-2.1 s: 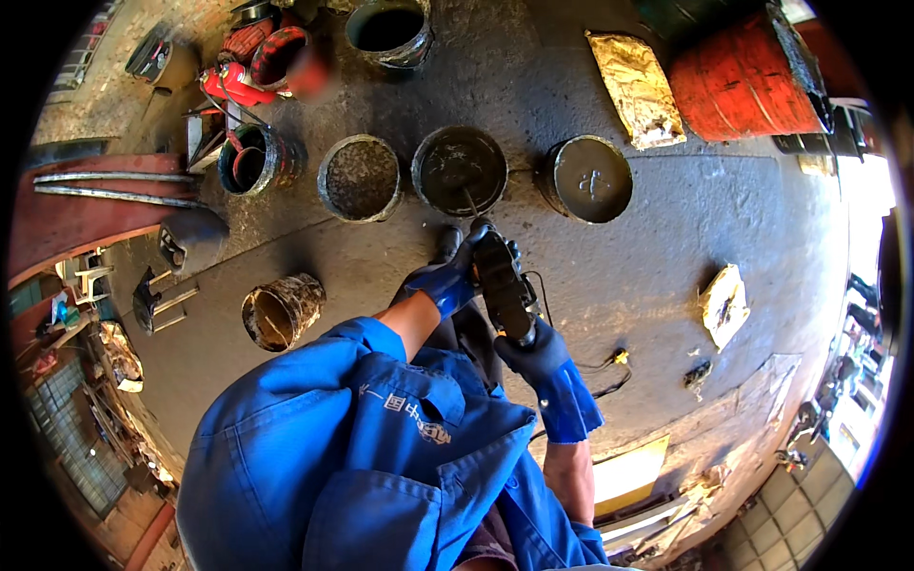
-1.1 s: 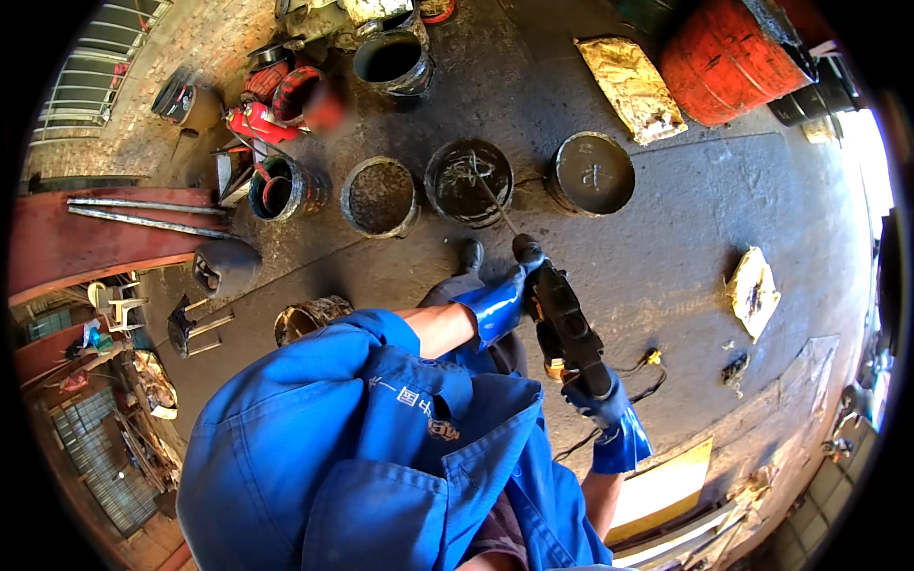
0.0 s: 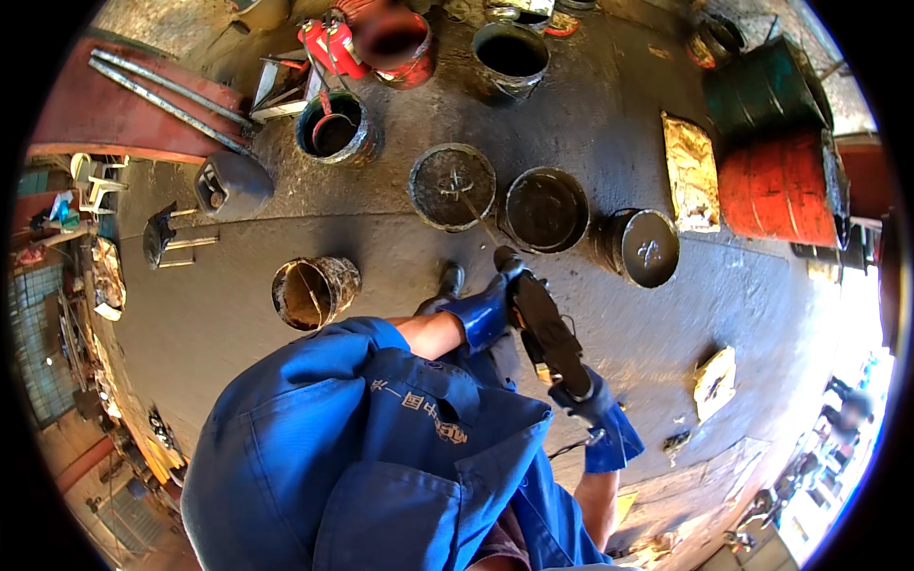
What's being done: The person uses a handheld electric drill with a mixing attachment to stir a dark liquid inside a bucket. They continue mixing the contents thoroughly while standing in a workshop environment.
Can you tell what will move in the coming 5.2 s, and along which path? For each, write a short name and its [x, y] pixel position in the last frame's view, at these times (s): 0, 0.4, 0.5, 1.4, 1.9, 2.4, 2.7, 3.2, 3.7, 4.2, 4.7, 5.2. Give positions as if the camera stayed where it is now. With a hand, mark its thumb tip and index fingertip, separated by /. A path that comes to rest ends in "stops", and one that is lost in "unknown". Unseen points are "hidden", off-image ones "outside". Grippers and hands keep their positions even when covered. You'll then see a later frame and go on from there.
black electric drill with mixing attachment: [540, 317] [496, 267] [488, 256] [460, 233] [452, 231] [447, 238] [444, 234] [451, 243] [461, 244] [455, 238] [449, 229] [447, 229]
left hand: [520, 261]/[536, 279] [477, 226]/[497, 239] [471, 226]/[486, 240] [448, 205]/[448, 221] [444, 207]/[444, 216] [443, 217]/[441, 227] [444, 216]/[436, 231] [442, 224]/[453, 225] [448, 218]/[452, 226] [444, 216]/[448, 224] [440, 207]/[435, 224] [440, 206]/[435, 221]
right hand: [551, 393]/[557, 375] [488, 315]/[494, 307] [478, 300]/[485, 295] [436, 264]/[451, 258] [434, 270]/[446, 271] [430, 260]/[436, 261] [427, 260]/[436, 260] [436, 267]/[446, 269] unknown

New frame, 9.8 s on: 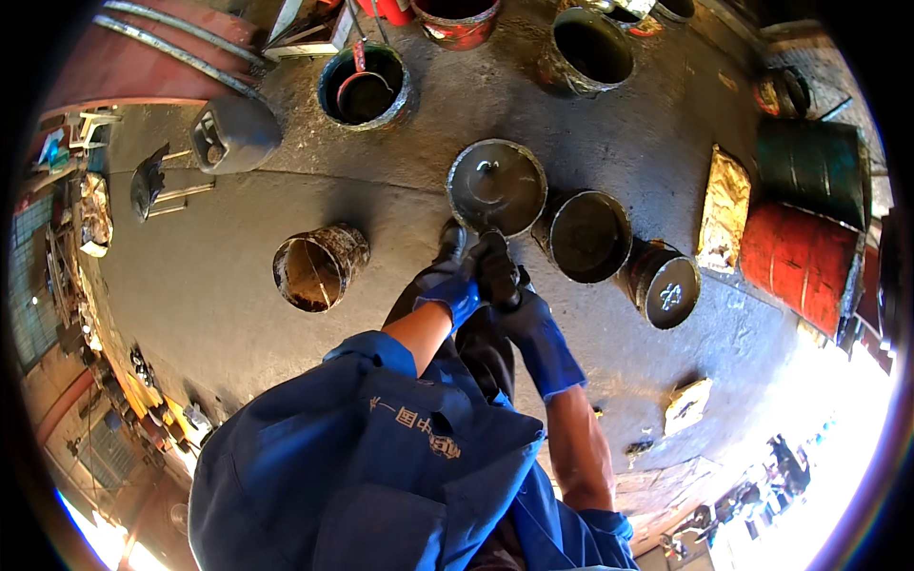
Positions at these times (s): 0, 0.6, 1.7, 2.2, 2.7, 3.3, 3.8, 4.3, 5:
left hand: [486, 240]/[478, 255] [482, 238]/[477, 255] [478, 259]/[480, 255] [493, 241]/[486, 257] [490, 234]/[483, 251] [495, 238]/[483, 256] [476, 241]/[482, 242] [494, 240]/[486, 252] [493, 237]/[485, 253]

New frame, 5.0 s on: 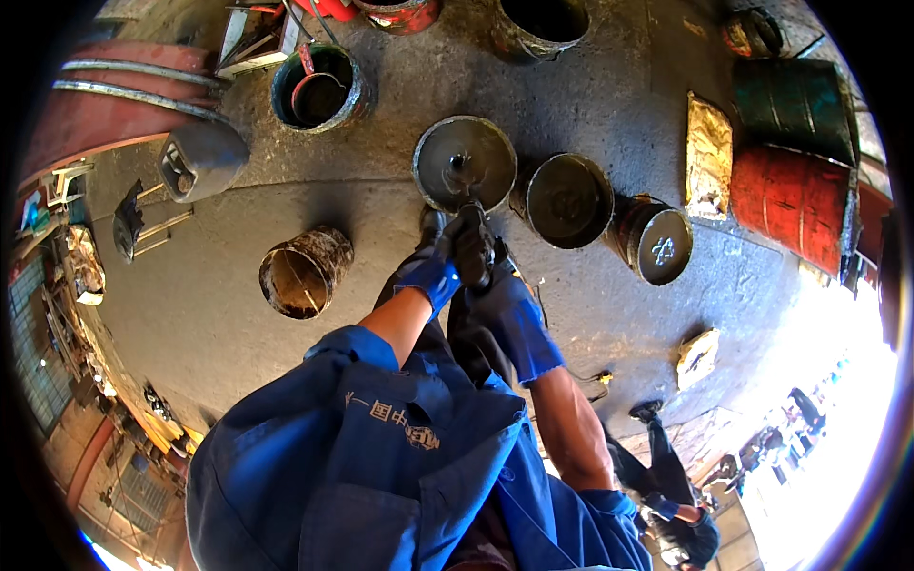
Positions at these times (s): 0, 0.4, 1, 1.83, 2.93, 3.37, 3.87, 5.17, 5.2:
black electric drill with mixing attachment: [473, 246] [477, 246] [482, 247] [474, 239] [456, 238] [455, 241] [452, 246] [462, 247] [461, 247]
left hand: [462, 217]/[457, 235] [463, 210]/[458, 234] [475, 213]/[468, 228] [461, 209]/[478, 204] [444, 207]/[455, 209] [439, 211]/[452, 213] [434, 216]/[449, 211] [443, 221]/[445, 231] [443, 221]/[445, 231]
right hand: [467, 293]/[478, 279] [470, 290]/[481, 279] [475, 284]/[486, 282] [464, 279]/[477, 274] [451, 276]/[461, 264] [451, 282]/[458, 271] [450, 291]/[459, 281] [457, 293]/[468, 280] [457, 292]/[468, 280]

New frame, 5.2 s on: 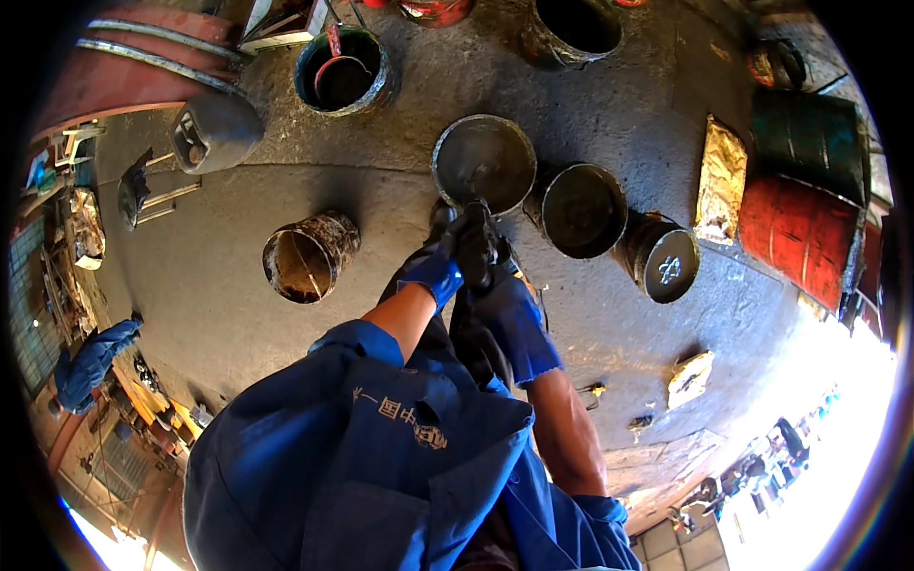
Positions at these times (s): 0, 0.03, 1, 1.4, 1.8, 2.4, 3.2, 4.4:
left hand: [460, 218]/[460, 228] [460, 218]/[460, 227] [479, 211]/[471, 225] [472, 210]/[479, 217] [474, 211]/[484, 215] [474, 212]/[474, 221] [468, 212]/[471, 219] [466, 212]/[476, 214]

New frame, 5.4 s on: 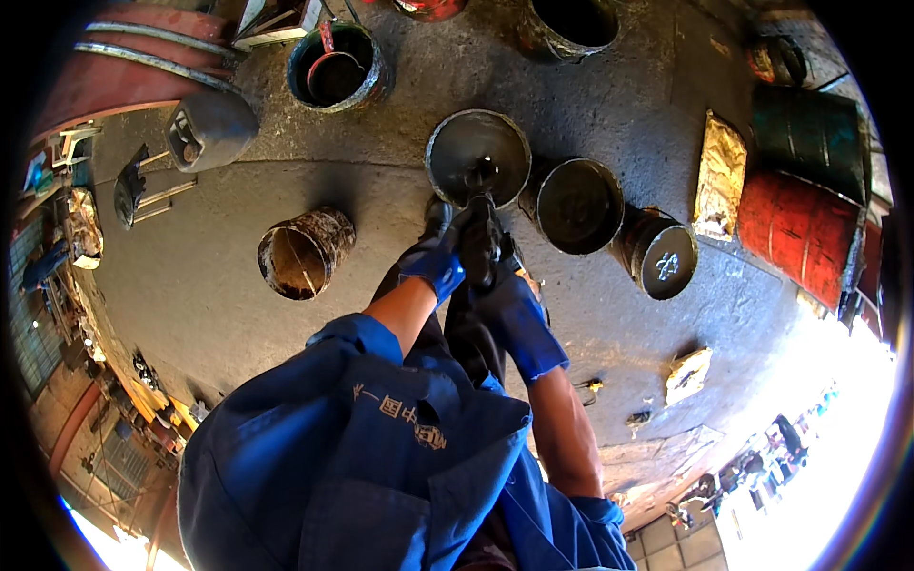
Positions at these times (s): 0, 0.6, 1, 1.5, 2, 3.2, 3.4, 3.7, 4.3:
left hand: [469, 210]/[480, 206] [469, 207]/[465, 212] [466, 211]/[463, 217] [473, 204]/[465, 231] [466, 209]/[463, 212] [462, 213]/[473, 206] [460, 211]/[474, 205] [461, 210]/[475, 203] [459, 213]/[465, 209]

